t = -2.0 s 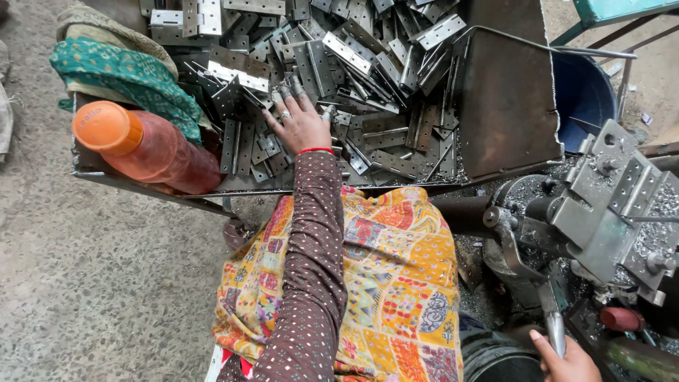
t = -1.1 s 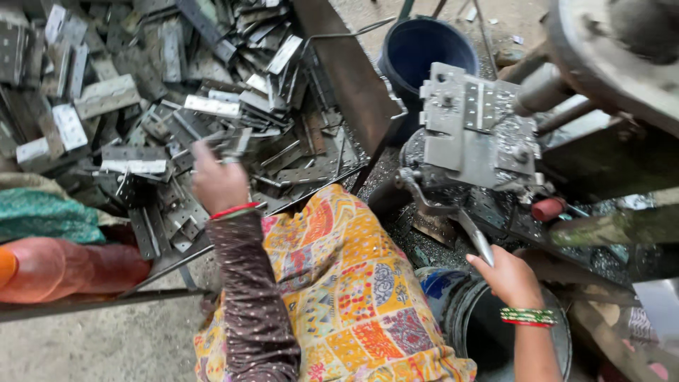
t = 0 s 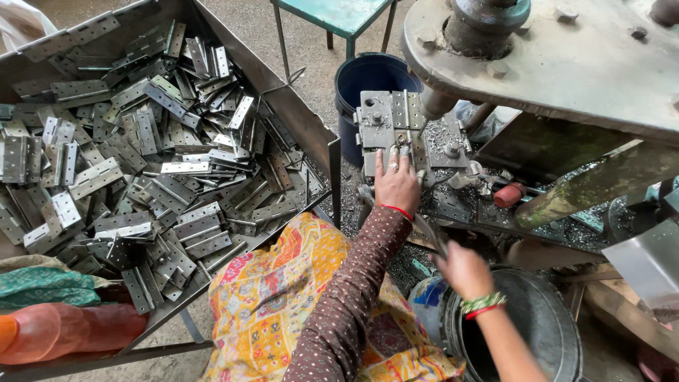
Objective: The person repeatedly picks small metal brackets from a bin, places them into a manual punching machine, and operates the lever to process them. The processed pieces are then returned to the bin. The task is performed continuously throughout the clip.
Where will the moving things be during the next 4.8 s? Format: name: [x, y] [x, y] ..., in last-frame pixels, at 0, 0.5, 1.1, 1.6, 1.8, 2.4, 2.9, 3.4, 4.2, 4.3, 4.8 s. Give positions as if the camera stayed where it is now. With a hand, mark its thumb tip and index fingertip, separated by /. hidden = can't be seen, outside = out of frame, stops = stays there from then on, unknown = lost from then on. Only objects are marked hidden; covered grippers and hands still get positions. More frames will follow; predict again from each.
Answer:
steel hinge: [410, 151] [411, 143] [411, 123] [411, 114] [410, 116] [427, 183] [406, 161] [413, 152] [413, 154] [414, 151] [415, 142]
left hand: [410, 174]/[405, 163] [415, 162]/[408, 158] [412, 155]/[409, 152] [413, 145]/[411, 147] [411, 153]/[408, 158] [430, 198]/[430, 194] [412, 181]/[394, 161] [414, 174]/[409, 167] [414, 183]/[410, 178] [413, 182]/[410, 176] [414, 172]/[410, 171]
right hand: [430, 256]/[449, 257] [433, 254]/[452, 257] [429, 257]/[449, 263] [432, 255]/[449, 258] [428, 261]/[444, 267] [452, 237]/[463, 232] [452, 237]/[460, 233] [429, 261]/[448, 253] [429, 269]/[446, 266] [435, 259]/[454, 258] [434, 260]/[453, 257]

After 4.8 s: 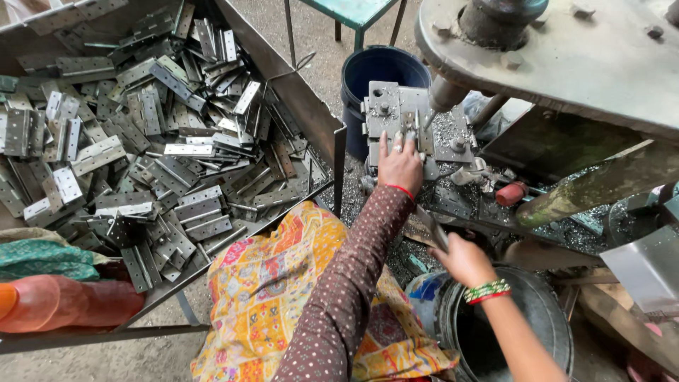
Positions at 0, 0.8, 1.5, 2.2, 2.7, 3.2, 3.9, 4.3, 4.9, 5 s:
metal machine lever: [430, 223] [428, 231] [430, 185] [422, 190] [425, 216] [427, 219] [426, 222] [426, 226] [427, 219] [427, 228]
steel hinge: [418, 129] [419, 106] [411, 101] [411, 101] [411, 101] [411, 101] [411, 101] [411, 101] [411, 101] hidden
steel hinge: hidden hidden [194, 186] [187, 157] [368, 130] [408, 158] [412, 148] [414, 145] [414, 125] [415, 122]
left hand: [416, 158]/[412, 158] [425, 140]/[418, 142] [206, 168]/[194, 151] [189, 162]/[180, 145] [368, 144]/[380, 130] [409, 186]/[399, 161] [418, 166]/[407, 149] [415, 163]/[407, 155] [412, 150]/[408, 149] [413, 147]/[409, 143]
right hand: [431, 249]/[451, 247] [431, 253]/[447, 257] [442, 219]/[461, 224] [435, 223]/[451, 229] [426, 239]/[447, 242] [427, 243]/[449, 245] [430, 247]/[449, 251] [429, 252]/[447, 253] [430, 245]/[449, 248] [427, 253]/[446, 255]

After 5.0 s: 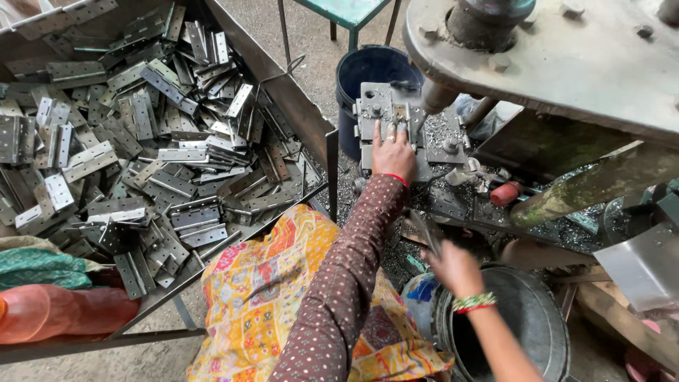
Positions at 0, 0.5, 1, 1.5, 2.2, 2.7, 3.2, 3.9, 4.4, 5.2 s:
metal machine lever: [423, 228] [425, 224] [424, 225] [427, 226] [423, 223] [417, 236] [418, 236] [422, 231] [418, 235] [431, 215]
steel hinge: [408, 121] [408, 110] [407, 146] [420, 161] [408, 155] [408, 151] [409, 138] [404, 130] [405, 128] [402, 110]
left hand: [408, 146]/[403, 142] [408, 147]/[406, 143] [406, 185]/[404, 182] [431, 174]/[424, 171] [411, 179]/[403, 165] [406, 169]/[402, 161] [410, 167]/[405, 163] [406, 159]/[401, 159] [406, 162]/[400, 159] [297, 192]/[281, 170]
right hand: [423, 253]/[443, 255] [428, 249]/[445, 252] [433, 235]/[446, 230] [440, 234]/[454, 225] [438, 233]/[448, 228] [415, 267]/[431, 266] [418, 260]/[433, 261] [421, 256]/[441, 255] [417, 261]/[439, 262] [440, 246]/[456, 251]

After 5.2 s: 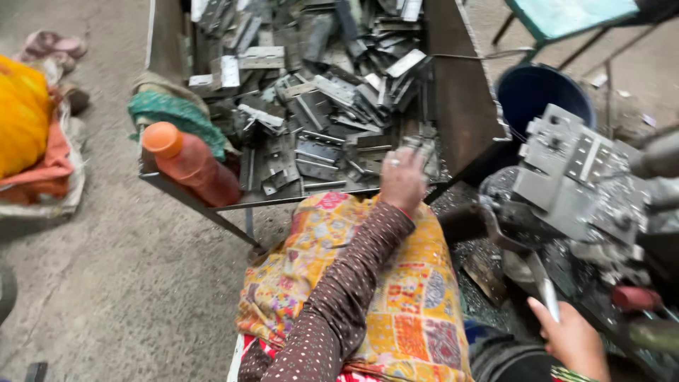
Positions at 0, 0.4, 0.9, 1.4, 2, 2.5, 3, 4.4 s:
metal machine lever: [537, 270] [541, 256] [537, 256] [539, 260] [518, 266] [524, 278] [506, 284] [517, 278]
steel hinge: hidden [295, 79] [294, 77] [297, 79] [428, 122] [552, 212] [561, 196] [578, 170]
left hand: [424, 175]/[424, 147] [327, 97]/[298, 72] [316, 93]/[298, 70] [313, 96]/[295, 80] [419, 127]/[422, 97] [551, 254]/[537, 218] [550, 213]/[547, 194] [549, 205]/[540, 203]
right hand: [531, 304]/[543, 319] [533, 293]/[546, 305] [530, 294]/[541, 303] [534, 296]/[544, 309] [510, 294]/[521, 312] [512, 302]/[531, 314] [496, 308]/[509, 318] [505, 302]/[524, 316]

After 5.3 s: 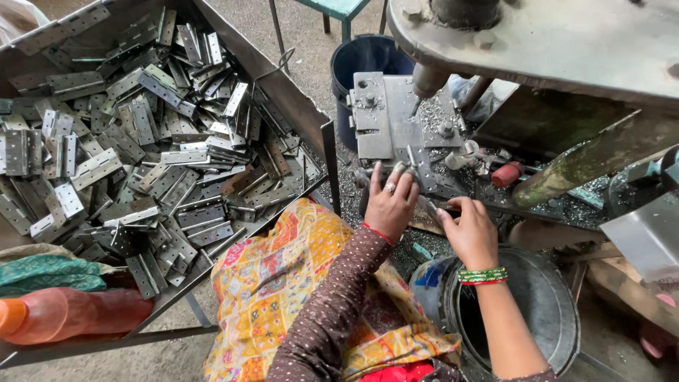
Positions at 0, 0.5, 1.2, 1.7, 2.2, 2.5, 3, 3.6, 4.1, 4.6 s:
metal machine lever: [430, 209] [431, 205] [425, 207] [428, 206] [427, 204] [423, 218] [428, 213] [428, 177] [413, 195] [427, 208]
steel hinge: [415, 169] [381, 135] [404, 132] [403, 118] [400, 107] [401, 103] [398, 93] [389, 90] [380, 87] [380, 87]
steel hinge: hidden hidden hidden hidden hidden hidden hidden hidden [208, 184] [405, 136]
left hand: [414, 193]/[414, 183] [410, 151]/[410, 137] [415, 150]/[401, 145] [407, 141]/[401, 130] [402, 135]/[399, 132] [402, 137]/[400, 136] [413, 137]/[410, 136] [138, 206]/[108, 196] [216, 187]/[223, 171] [409, 170]/[414, 147]
right hand: [441, 211]/[453, 204] [444, 209]/[455, 202] [432, 227]/[446, 214] [429, 232]/[449, 231] [429, 229]/[450, 232] [421, 245]/[439, 248] [430, 240]/[451, 251] [435, 202]/[454, 206] [424, 224]/[446, 233] [425, 227]/[447, 227]

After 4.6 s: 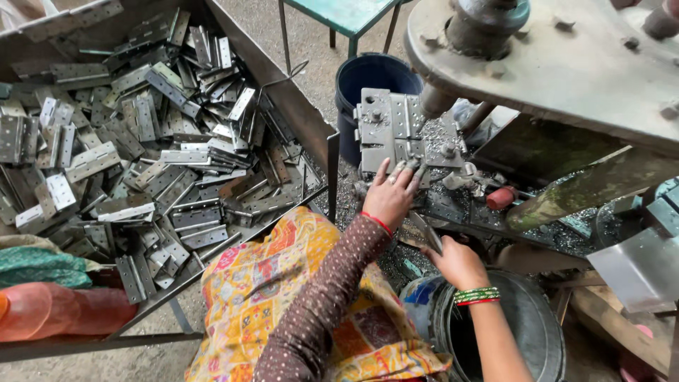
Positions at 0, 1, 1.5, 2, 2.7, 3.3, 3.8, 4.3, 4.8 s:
steel hinge: [410, 157] [408, 156] [407, 150] [386, 135] [393, 136] [407, 141] [407, 142] [406, 142] [405, 132]
left hand: [412, 191]/[417, 168] [411, 172]/[403, 165] [418, 172]/[402, 160] [383, 156]/[375, 151] [416, 165]/[398, 147] [407, 168]/[402, 160] [413, 166]/[406, 167] [410, 167]/[402, 163] [405, 158]/[400, 159]
right hand: [422, 248]/[444, 249] [426, 247]/[446, 254] [422, 250]/[440, 251] [416, 260]/[434, 264] [424, 238]/[443, 246] [423, 238]/[443, 246] [419, 255]/[439, 258] [417, 257]/[438, 262] [426, 246]/[445, 252]

